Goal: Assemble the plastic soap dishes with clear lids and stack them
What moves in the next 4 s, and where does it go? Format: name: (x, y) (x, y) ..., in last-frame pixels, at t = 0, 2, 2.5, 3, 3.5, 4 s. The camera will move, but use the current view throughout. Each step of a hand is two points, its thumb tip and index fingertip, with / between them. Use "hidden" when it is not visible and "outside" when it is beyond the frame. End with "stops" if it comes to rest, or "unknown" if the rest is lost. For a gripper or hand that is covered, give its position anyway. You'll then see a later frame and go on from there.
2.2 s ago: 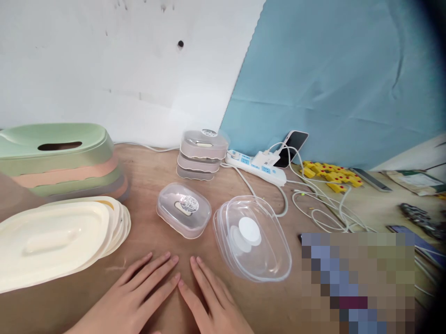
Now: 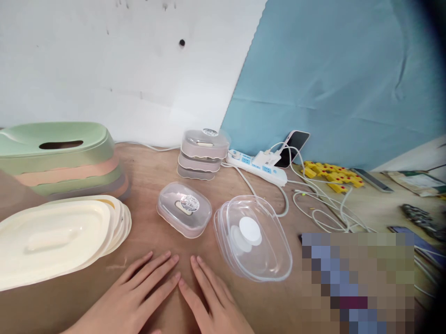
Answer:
green slotted soap tray: (58, 148) (58, 148) (120, 213) (184, 279) (195, 283) hidden
clear lid with round sticker: (256, 237) (256, 237) (256, 237) (256, 237) (251, 238) outside
right hand: (190, 304)/(177, 277) (192, 303)/(178, 280) (187, 322)/(185, 280) (234, 280)/(234, 258) (249, 263)/(258, 275) (248, 306)/(229, 310)

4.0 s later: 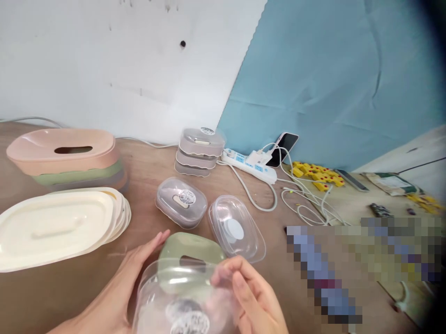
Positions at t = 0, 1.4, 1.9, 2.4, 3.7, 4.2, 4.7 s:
green slotted soap tray: hidden (176, 285) (174, 287) (180, 299) (181, 299) (183, 304) (184, 308)
clear lid with round sticker: (185, 304) (178, 288) (176, 285) (181, 298) (183, 299) (186, 304) (189, 309)
clear lid with round sticker: (186, 310) (179, 291) (191, 286) (262, 251) (268, 278) stops
cream soap dish base: (56, 228) (56, 228) (56, 228) (56, 228) (56, 228) (122, 275) (182, 318)
right hand: (237, 277)/(221, 284) (187, 305)/(203, 253) outside/(211, 250) (241, 273)/(286, 224) (190, 310)/(181, 308) unknown

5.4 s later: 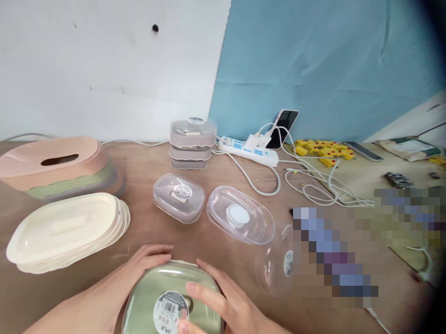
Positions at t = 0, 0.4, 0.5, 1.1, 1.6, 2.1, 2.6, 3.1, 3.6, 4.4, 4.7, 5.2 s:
green slotted soap tray: (174, 302) (178, 296) (178, 294) (186, 282) (178, 293) (180, 291) (180, 197) (180, 184) (182, 173) stops
clear lid with round sticker: (174, 304) (176, 296) (178, 292) (187, 272) (178, 287) (179, 285) (180, 188) (180, 177) (181, 167) stops
clear lid with round sticker: (276, 262) (276, 262) (276, 262) (276, 262) (276, 262) (276, 262) (276, 262) (276, 262) (276, 262) (285, 264) (249, 282) (163, 324)
cream soap dish base: (173, 311) (176, 305) (176, 304) (184, 296) (177, 302) (179, 300) (178, 203) (179, 189) (181, 179) stops
left hand: (161, 305)/(175, 250) outside/(164, 246) outside/(163, 244) (160, 311)/(160, 233) (157, 324)/(165, 242) outside/(154, 231) (153, 291)/(163, 247) (148, 294)/(167, 258) (145, 290)/(164, 254) (147, 291)/(175, 275) (146, 292)/(174, 277) (156, 301)/(177, 274)
right hand: (189, 329)/(180, 316) (196, 318)/(187, 310) (195, 324)/(188, 303) outside/(196, 270) outside/(185, 294) outside/(188, 288) (183, 232)/(184, 194) (183, 210)/(179, 179) (190, 208)/(195, 161) (293, 267)/(283, 230) unknown

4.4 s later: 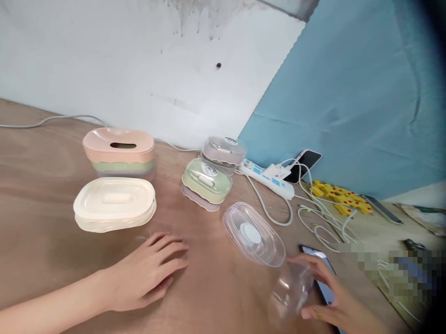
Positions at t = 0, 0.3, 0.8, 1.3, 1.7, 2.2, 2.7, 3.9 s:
clear lid with round sticker: (291, 293) (255, 297) (177, 306) (181, 294) (179, 292) (180, 289) (181, 287) (182, 286)
left hand: (164, 275)/(191, 268) (164, 275)/(191, 269) (170, 286)/(193, 268) (178, 300)/(194, 261) (177, 297)/(191, 263) (183, 296)/(190, 263) (182, 296)/(191, 261) (176, 290)/(194, 256)

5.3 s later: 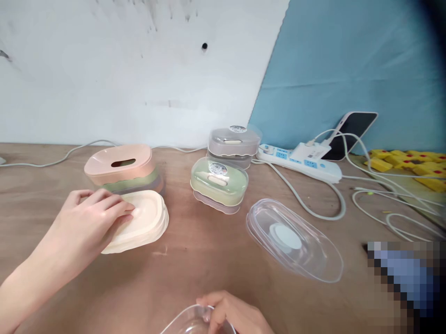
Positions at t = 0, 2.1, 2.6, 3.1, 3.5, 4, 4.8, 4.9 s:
clear lid with round sticker: hidden hidden hidden hidden hidden hidden outside (190, 321)
cream soap dish base: (128, 219) (201, 274) (201, 274) (201, 274) (197, 279) (200, 274) (209, 272) (207, 272)
pink slotted soap tray: (120, 164) hidden (200, 254) (193, 268) (190, 270) (193, 264) (201, 269) (201, 269)

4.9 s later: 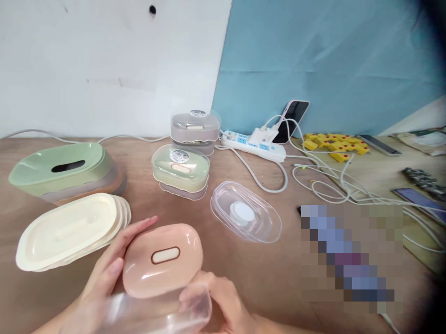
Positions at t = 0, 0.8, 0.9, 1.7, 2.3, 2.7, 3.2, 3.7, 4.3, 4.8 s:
clear lid with round sticker: (146, 315) (173, 254) (171, 252) (159, 264) (161, 260) (165, 256) (170, 244) (176, 224) (179, 144) (179, 147)
cream soap dish base: (164, 262) (163, 264) (162, 264) (159, 270) (161, 268) (164, 263) (167, 254) (167, 237) (178, 159) (178, 161)
pink slotted soap tray: (163, 259) (164, 260) (164, 260) (160, 266) (162, 262) (165, 258) (170, 248) (174, 230) (179, 153) (179, 155)
left hand: (124, 252)/(146, 225) (153, 285)/(139, 239) (154, 286)/(138, 238) (158, 287)/(140, 237) (161, 285)/(145, 231) (160, 284)/(130, 219) (153, 262)/(139, 220) unknown
right hand: outside/(183, 307) (215, 242)/(205, 224) (214, 244)/(205, 222) (190, 276)/(194, 227) (190, 270)/(193, 228) (181, 300)/(199, 236) (189, 285)/(190, 245) (197, 261)/(208, 226) (190, 176)/(203, 145) (185, 189)/(204, 143)

